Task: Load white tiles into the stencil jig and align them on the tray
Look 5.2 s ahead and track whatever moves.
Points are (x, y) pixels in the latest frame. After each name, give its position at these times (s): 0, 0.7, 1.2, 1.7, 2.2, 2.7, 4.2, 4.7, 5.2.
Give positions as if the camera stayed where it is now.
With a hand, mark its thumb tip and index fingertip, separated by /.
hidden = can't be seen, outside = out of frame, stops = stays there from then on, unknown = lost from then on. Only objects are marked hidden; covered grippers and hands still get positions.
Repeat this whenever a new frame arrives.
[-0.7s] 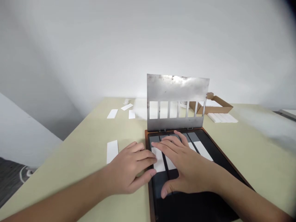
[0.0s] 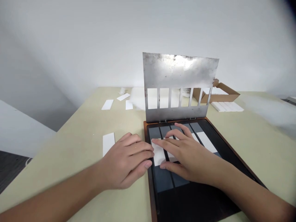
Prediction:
clear plastic film strip: (160, 155) (159, 154) (159, 154) (158, 153) stops
left hand: (147, 160)/(156, 157) outside/(167, 192) (155, 211)/(164, 166) outside/(166, 176) (156, 214)/(161, 166) (150, 213)/(157, 171) (146, 190)/(153, 170) (156, 183)/(163, 163) (149, 173)/(155, 154)
right hand: (162, 166)/(154, 143) (162, 187)/(154, 141) (160, 192)/(153, 139) (160, 165)/(153, 139) (158, 177)/(153, 139) (161, 157)/(152, 140) (154, 152)/(145, 140) (158, 150)/(143, 136) (152, 162)/(144, 137)

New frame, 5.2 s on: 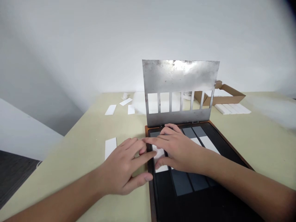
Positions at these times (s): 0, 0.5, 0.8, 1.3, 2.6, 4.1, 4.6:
left hand: (149, 180)/(156, 160) (158, 196)/(165, 169) (158, 198)/(165, 169) (158, 193)/(166, 168) (156, 186)/(161, 171) (153, 173)/(162, 174) (152, 177)/(162, 175)
right hand: (153, 168)/(145, 142) (157, 148)/(147, 136) (156, 147)/(157, 137) (159, 149)/(161, 152) (163, 158)/(168, 163) (180, 155)/(163, 153) (175, 151)/(163, 157)

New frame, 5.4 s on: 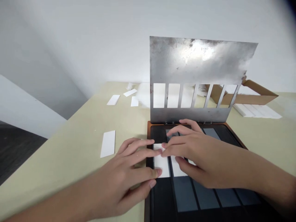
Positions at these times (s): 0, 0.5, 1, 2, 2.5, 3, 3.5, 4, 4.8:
clear plastic film strip: (179, 162) (179, 162) (179, 162) (179, 162) (179, 162) (179, 162) (179, 162) (179, 158) (178, 155)
left hand: (149, 176)/(161, 176) (146, 175)/(158, 177) (149, 186)/(161, 179) (161, 176)/(172, 160) (165, 194)/(181, 159) (168, 178)/(185, 162) (172, 182)/(182, 162) (173, 192)/(180, 161) (177, 217)/(181, 168)
right hand: (180, 159)/(171, 167) (178, 162)/(168, 167) (188, 141)/(171, 138) (222, 137)/(212, 134) (219, 141)/(210, 140) (218, 142)/(208, 140) (179, 184)/(181, 160) (179, 188)/(184, 163) (180, 173)/(179, 150)

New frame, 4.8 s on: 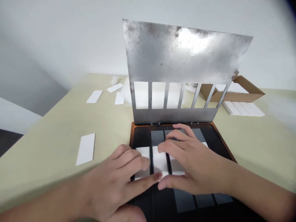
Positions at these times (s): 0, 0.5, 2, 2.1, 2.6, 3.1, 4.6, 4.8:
left hand: outside/(162, 176) outside/(164, 202) (146, 205)/(161, 170) (147, 198)/(161, 168) outside/(161, 187) (146, 208)/(159, 171) (151, 217)/(165, 180) (153, 214)/(165, 181)
right hand: (160, 183)/(162, 157) (163, 165)/(156, 154) (159, 184)/(152, 155) (158, 181)/(152, 155) (163, 162)/(154, 155) (155, 182)/(153, 155) (161, 147)/(158, 132) (161, 151)/(159, 136)

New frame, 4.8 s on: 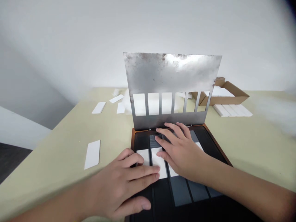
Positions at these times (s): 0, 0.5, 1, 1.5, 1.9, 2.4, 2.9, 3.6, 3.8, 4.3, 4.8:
left hand: (153, 205)/(163, 177) (153, 207)/(162, 177) (152, 202)/(159, 176) (150, 196)/(161, 176) (149, 196)/(160, 177) (148, 193)/(160, 177) (151, 189)/(161, 181) (158, 174)/(157, 183) (156, 176)/(163, 180) (158, 181)/(176, 172) (157, 179)/(175, 170)
right hand: (159, 152)/(157, 140) (161, 153)/(158, 153) (166, 156)/(161, 160) (168, 156)/(163, 161) (168, 157)/(162, 160) (166, 163)/(164, 164) (178, 151)/(179, 162) (182, 167)/(176, 165) (183, 166)/(175, 163) (187, 158)/(178, 152) (183, 170)/(175, 157)

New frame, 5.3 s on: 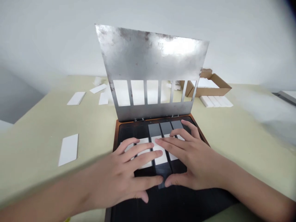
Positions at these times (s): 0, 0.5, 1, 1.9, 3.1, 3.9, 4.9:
left hand: (150, 191)/(162, 179) (143, 172)/(160, 155) (149, 187)/(160, 175) (150, 198)/(158, 175) (150, 202)/(159, 175) stops
right hand: (166, 188)/(156, 141) (165, 160)/(156, 137) (169, 149)/(157, 137) (165, 162)/(155, 139) stops

